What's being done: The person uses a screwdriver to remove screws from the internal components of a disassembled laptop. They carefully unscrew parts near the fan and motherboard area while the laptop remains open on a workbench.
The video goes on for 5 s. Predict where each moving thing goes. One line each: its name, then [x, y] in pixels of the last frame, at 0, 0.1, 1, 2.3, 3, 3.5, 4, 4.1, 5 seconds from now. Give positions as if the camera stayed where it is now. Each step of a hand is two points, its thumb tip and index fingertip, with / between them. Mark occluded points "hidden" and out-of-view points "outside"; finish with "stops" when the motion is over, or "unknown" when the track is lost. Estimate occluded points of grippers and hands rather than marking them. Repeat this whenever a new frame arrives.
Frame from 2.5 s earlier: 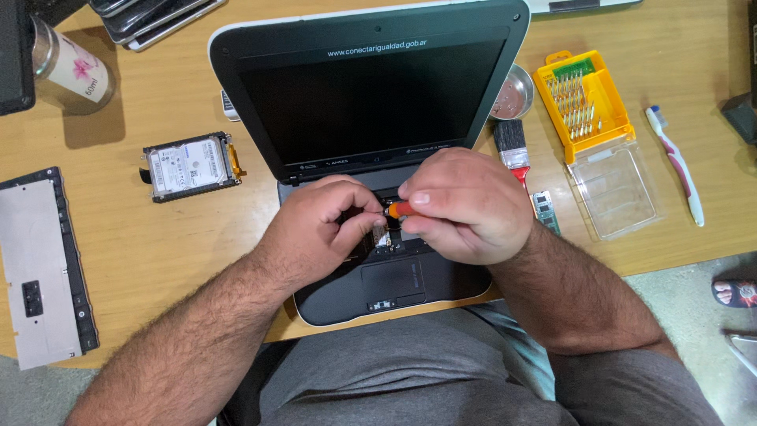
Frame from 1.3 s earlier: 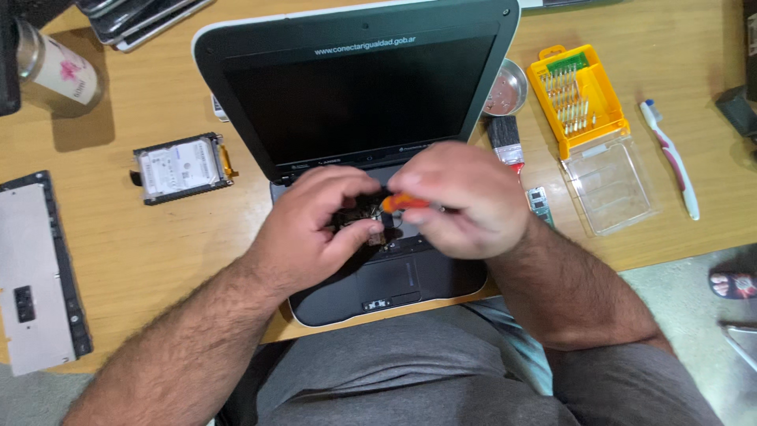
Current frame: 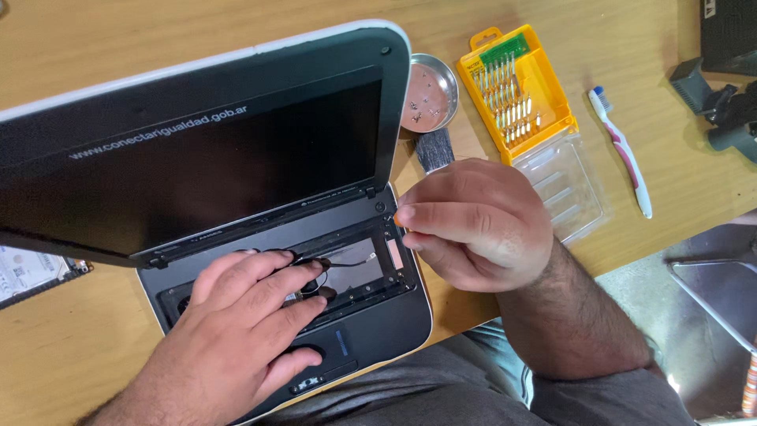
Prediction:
red and orange screwdriver: [399, 220] [396, 219] [383, 223] [382, 238] [379, 240] [387, 240] [386, 240] [393, 231] [386, 239]
right hand: [404, 231]/[403, 214] [398, 234]/[399, 214] [390, 235]/[386, 217] [390, 262]/[391, 242] [395, 249]/[388, 246] [370, 261]/[405, 251] [386, 252]/[388, 247] [376, 253]/[414, 242] [398, 250]/[402, 246]

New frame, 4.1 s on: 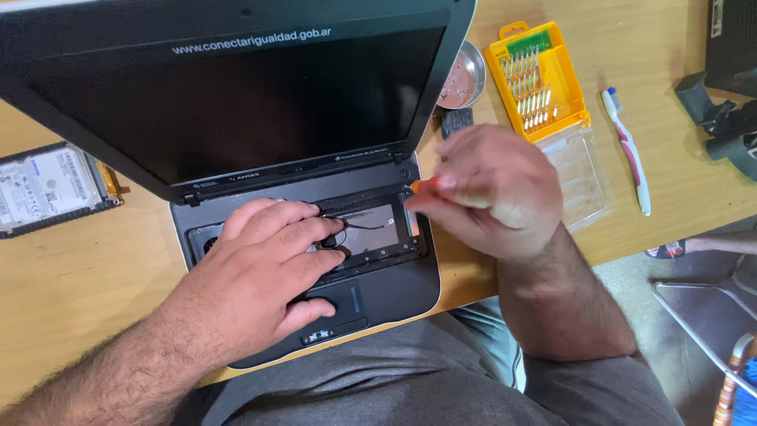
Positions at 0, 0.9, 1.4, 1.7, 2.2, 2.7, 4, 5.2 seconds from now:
right hand: [405, 207]/[447, 195] [428, 204]/[436, 196] [414, 205]/[439, 185] [417, 193]/[446, 171] [420, 192]/[444, 171] [420, 191]/[439, 168] [417, 191]/[447, 190] [408, 189]/[436, 176]

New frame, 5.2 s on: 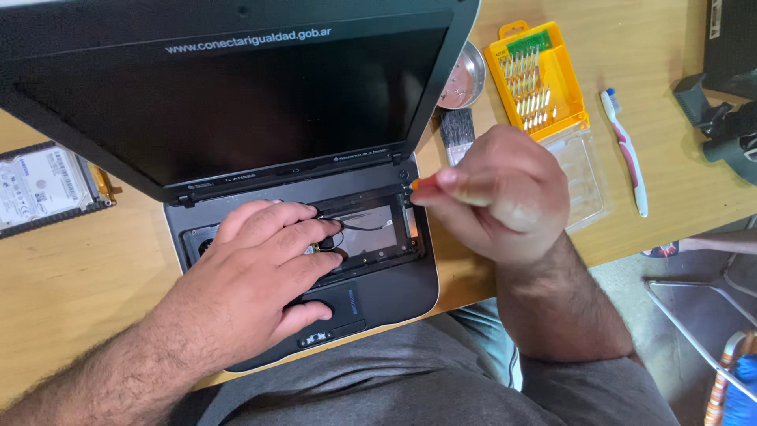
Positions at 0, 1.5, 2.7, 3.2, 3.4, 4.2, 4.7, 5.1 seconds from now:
red and orange screwdriver: [427, 183] [417, 202] [432, 187] [413, 283] [377, 338] [365, 311] [359, 296] [368, 294]
left hand: [328, 316]/[336, 262] [329, 320]/[334, 266] [329, 318]/[334, 264] [341, 319]/[342, 261] [343, 316]/[348, 282] [346, 298]/[329, 295] [346, 288]/[322, 291] [347, 340]/[345, 276]
right hand: [411, 190]/[440, 178] [387, 230]/[416, 213] [413, 199]/[446, 182] [416, 322]/[445, 311] [394, 341]/[399, 338] [401, 303]/[393, 305] [389, 300]/[368, 302] [414, 302]/[370, 302]

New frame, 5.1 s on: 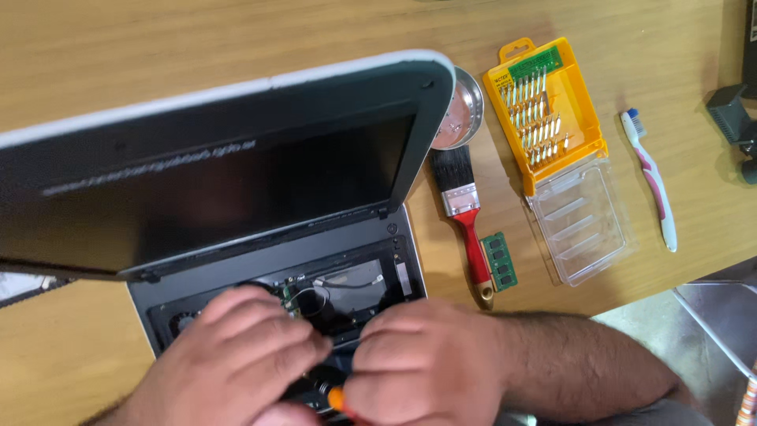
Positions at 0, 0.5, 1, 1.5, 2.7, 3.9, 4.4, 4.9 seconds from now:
red and orange screwdriver: [341, 401] [622, 340] [570, 272] [508, 256] [445, 239] hidden hidden [409, 270]
left hand: outside/[328, 344] [346, 349]/[387, 313] [386, 322]/[395, 256] [381, 304]/[392, 263] [377, 286]/[388, 265] [362, 292]/[389, 264] [364, 294]/[385, 267] [367, 290]/[378, 277]
right hand: outside/[348, 397] [655, 394]/[676, 321] [553, 304]/[573, 255] [501, 300]/[501, 251] [434, 274]/[439, 238] [446, 255]/[400, 256] [425, 281]/[406, 278] [418, 318]/[428, 281]

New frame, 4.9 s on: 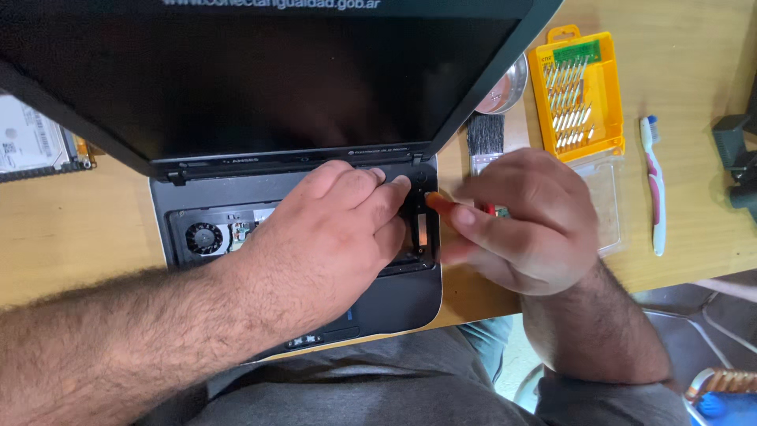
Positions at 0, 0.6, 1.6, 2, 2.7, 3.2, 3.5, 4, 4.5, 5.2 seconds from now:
red and orange screwdriver: [441, 206] [446, 212] [456, 219] [437, 224] [451, 220] [451, 210] [452, 203] [451, 216] [454, 214] [448, 209]
left hand: [383, 232]/[395, 222] [382, 260]/[417, 194] [388, 255]/[412, 198] [393, 247]/[415, 197] [385, 260]/[422, 185] [387, 254]/[408, 200] [388, 254]/[407, 198] [393, 253]/[409, 201] [389, 253]/[406, 202] [385, 260]/[409, 201]
right hand: [440, 253]/[459, 217] [441, 225]/[449, 223] [459, 224]/[473, 231] [427, 232]/[447, 238] [423, 228]/[454, 234] [440, 230]/[466, 215] [427, 214]/[473, 207] [439, 239]/[463, 223] [456, 224]/[479, 227] [421, 219]/[472, 215]

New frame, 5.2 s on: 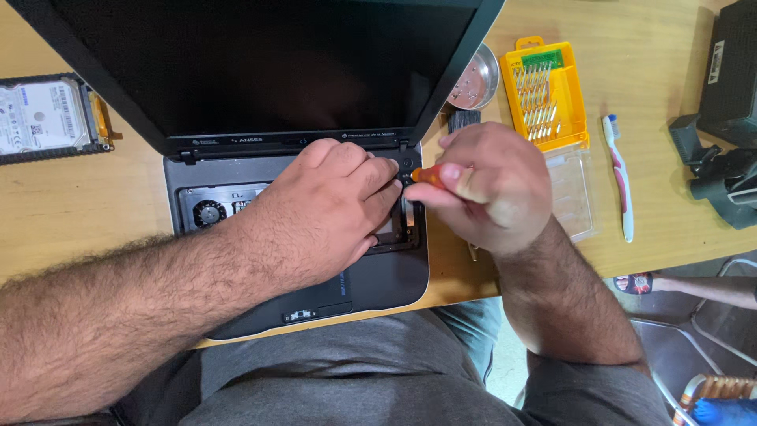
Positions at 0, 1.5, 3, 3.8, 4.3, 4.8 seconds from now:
red and orange screwdriver: [431, 176] [469, 181] [237, 188] [263, 199] [187, 206] [120, 202]
left hand: [377, 237]/[398, 181] [386, 228]/[397, 176] [149, 169]/[128, 163] [174, 176]/[143, 181] [171, 172]/[155, 178] [167, 179]/[146, 177]
right hand: [408, 191]/[450, 176] [473, 197]/[497, 180] [261, 205]/[274, 177] [273, 230]/[293, 203] [207, 224]/[192, 202] [141, 206]/[131, 195]

